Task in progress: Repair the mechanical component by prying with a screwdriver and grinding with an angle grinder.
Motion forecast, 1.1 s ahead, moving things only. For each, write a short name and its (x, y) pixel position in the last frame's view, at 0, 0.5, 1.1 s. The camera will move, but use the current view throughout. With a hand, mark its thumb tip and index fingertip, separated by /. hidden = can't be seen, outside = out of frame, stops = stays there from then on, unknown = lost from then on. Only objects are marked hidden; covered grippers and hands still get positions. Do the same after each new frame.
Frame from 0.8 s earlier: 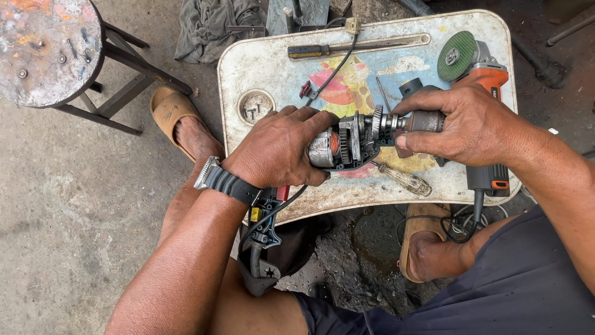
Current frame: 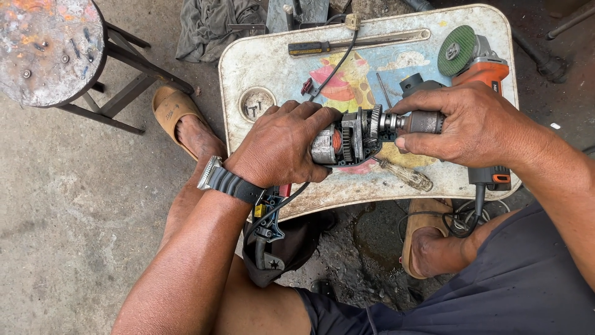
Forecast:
opened drill body with motor: (329, 146) (328, 142) (318, 125)
drill chuck with gear spindle: (409, 122) (412, 117) (497, 62)
left hand: (322, 175)/(333, 117) (321, 172)/(330, 115) (314, 150)/(314, 102)
right hand: (409, 148)/(395, 102) (415, 142)/(404, 95) (475, 81)/(494, 44)

